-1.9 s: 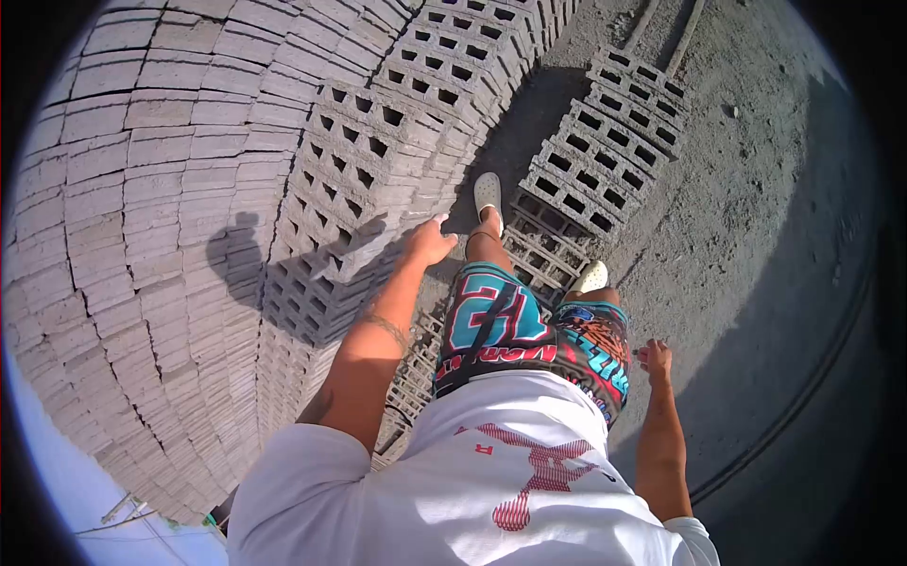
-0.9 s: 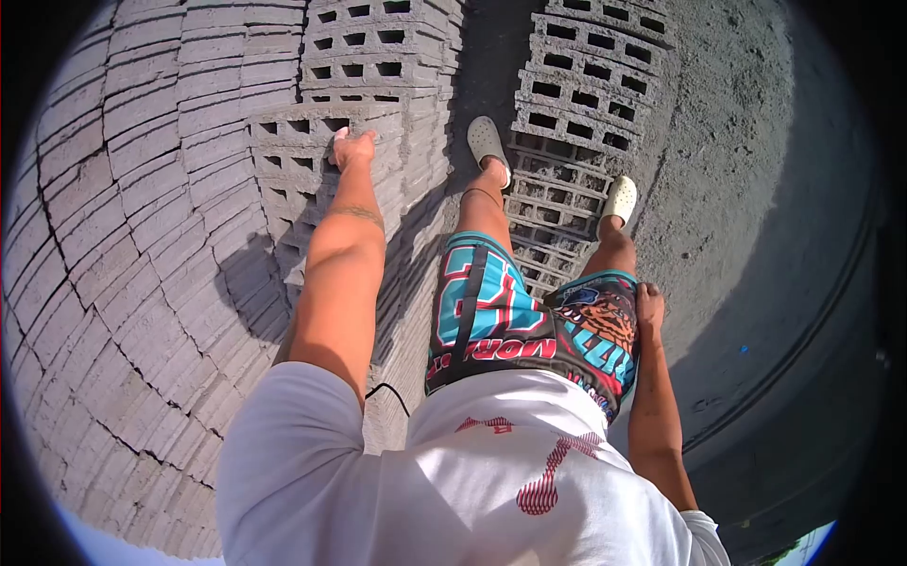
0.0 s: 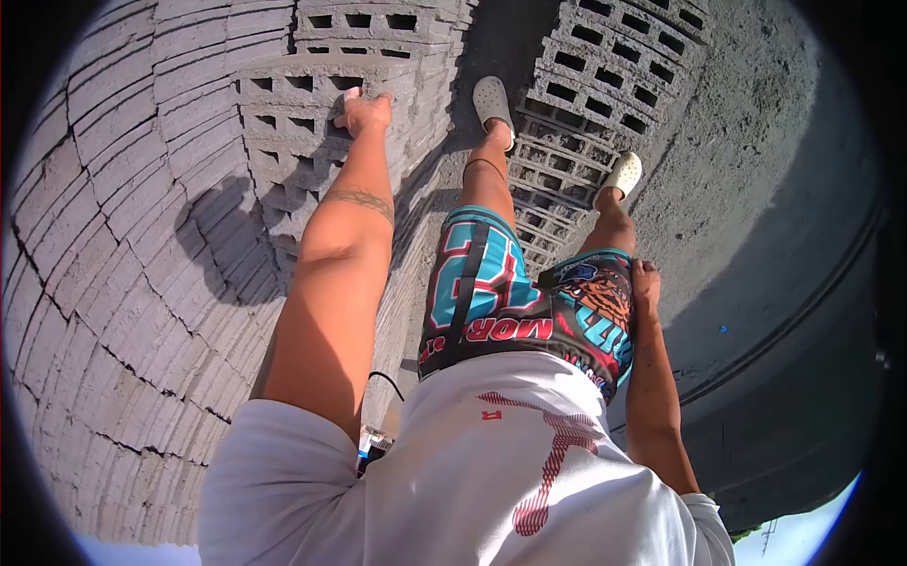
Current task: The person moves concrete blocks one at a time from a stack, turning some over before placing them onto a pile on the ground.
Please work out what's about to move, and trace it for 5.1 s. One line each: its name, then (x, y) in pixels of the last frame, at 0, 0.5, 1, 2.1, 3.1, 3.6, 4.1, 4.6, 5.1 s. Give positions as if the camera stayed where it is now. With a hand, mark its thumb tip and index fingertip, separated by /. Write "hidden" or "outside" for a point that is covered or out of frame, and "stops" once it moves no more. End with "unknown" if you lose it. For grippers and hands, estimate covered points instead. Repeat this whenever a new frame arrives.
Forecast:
pair of gray hollow concrete blocks: (604, 92) (604, 92) (604, 91) (593, 99) outside (314, 7) (324, 18) (323, 28) (323, 6)
left hand: (389, 95)/(354, 91) (458, 43)/(421, 24) (568, 66)/(569, 51) (565, 89)/(568, 75) outside (254, 26)/(262, 4) (264, 29)/(267, 18) (267, 32)/(278, 5) (603, 23)/(575, 12)
right hand: (639, 260)/(635, 264) (687, 199)/(687, 201) (651, 111)/(656, 98) (636, 110)/(632, 98) (564, 30)/(584, 5) (344, 18)/outside (353, 28)/(365, 0) (434, 88)/(443, 67) (724, 156)/(724, 157)

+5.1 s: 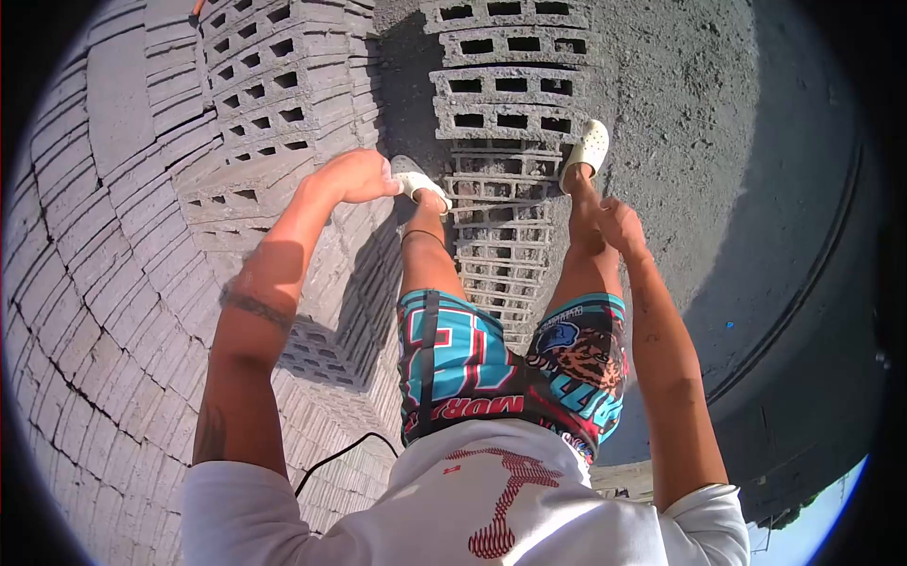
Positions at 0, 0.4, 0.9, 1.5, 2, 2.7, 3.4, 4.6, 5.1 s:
pair of gray hollow concrete blocks: (510, 103) (510, 103) (514, 105) (515, 116) (509, 119) (241, 83) (207, 134) (220, 145) (206, 154)
left hand: (393, 190)/(377, 182) (476, 130)/(463, 107) (475, 108)/(476, 95) (474, 120)/(477, 104) (458, 120)/(464, 105) (184, 104)/(194, 87) (170, 153)/(170, 139) (174, 151)/(176, 129) (202, 111)/(190, 115)
right hand: (594, 213)/(602, 208) (579, 115)/(579, 108) (558, 106)/(552, 90) (557, 116)/(551, 105) (555, 138)/(556, 116) (301, 91)/(309, 55) (228, 137)/(231, 110) (229, 126)/(234, 104) (669, 60)/(664, 64)

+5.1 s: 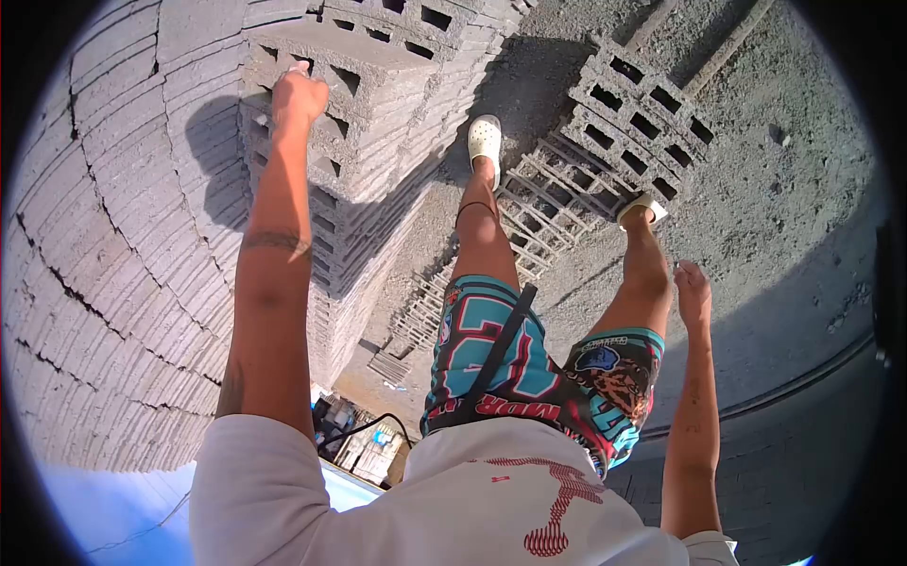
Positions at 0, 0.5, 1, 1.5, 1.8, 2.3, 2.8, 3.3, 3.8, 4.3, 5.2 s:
pair of gray hollow concrete blocks: (653, 112) (653, 112) (653, 112) (648, 111) (650, 110) (664, 115) (657, 114) (652, 95) outside outside outside
left hand: (317, 75)/(302, 65) (382, 107)/(352, 117) (591, 177)/(577, 151) (597, 97)/(561, 78) (593, 95)/(560, 77) (610, 93)/(604, 60) (615, 94)/(628, 82) (599, 57)/(616, 56) outside outside outside
right hand: (684, 274)/(682, 268) (693, 347)/(690, 339) (684, 235)/(690, 230) (681, 159)/(683, 174) (685, 161)/(689, 175) (706, 156)/(726, 157) (688, 145)/(691, 129) (683, 148)/(696, 134) (470, 32)/outside (351, 20)/outside (627, 239)/(628, 244)

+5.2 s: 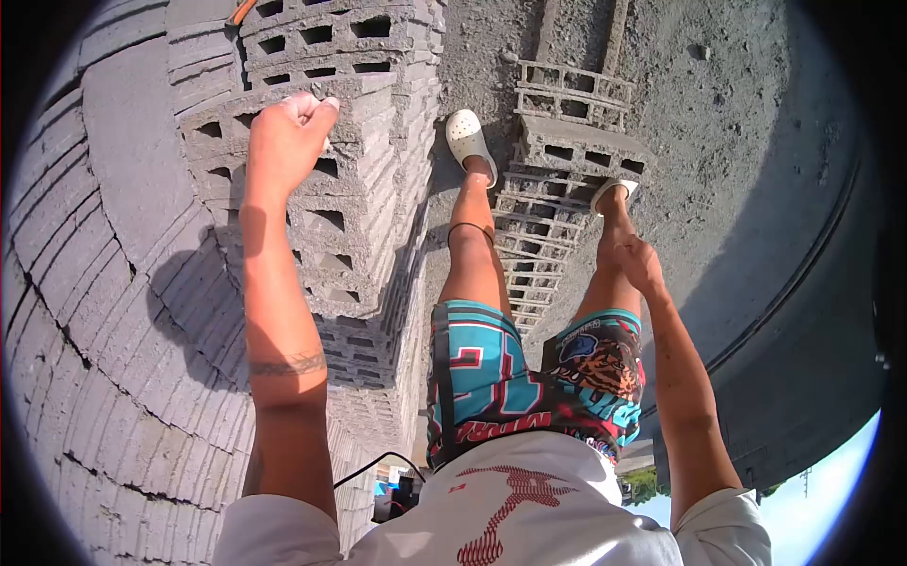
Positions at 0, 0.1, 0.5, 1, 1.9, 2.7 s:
single gray hollow concrete block: (584, 153) (584, 153) (584, 153) (589, 153) (365, 15) (267, 66)
left hand: (337, 108)/(327, 129) (461, 153)/(447, 165) (584, 185)/(572, 177) (584, 157)/(561, 158) (310, 12)/(278, 18) (234, 76)/(211, 78)
right hand: (619, 243)/(621, 244) (634, 238)/(634, 239) (655, 192)/(656, 194) (634, 169)/(641, 176) (502, 49)/(539, 96) (340, 26)/(375, 70)

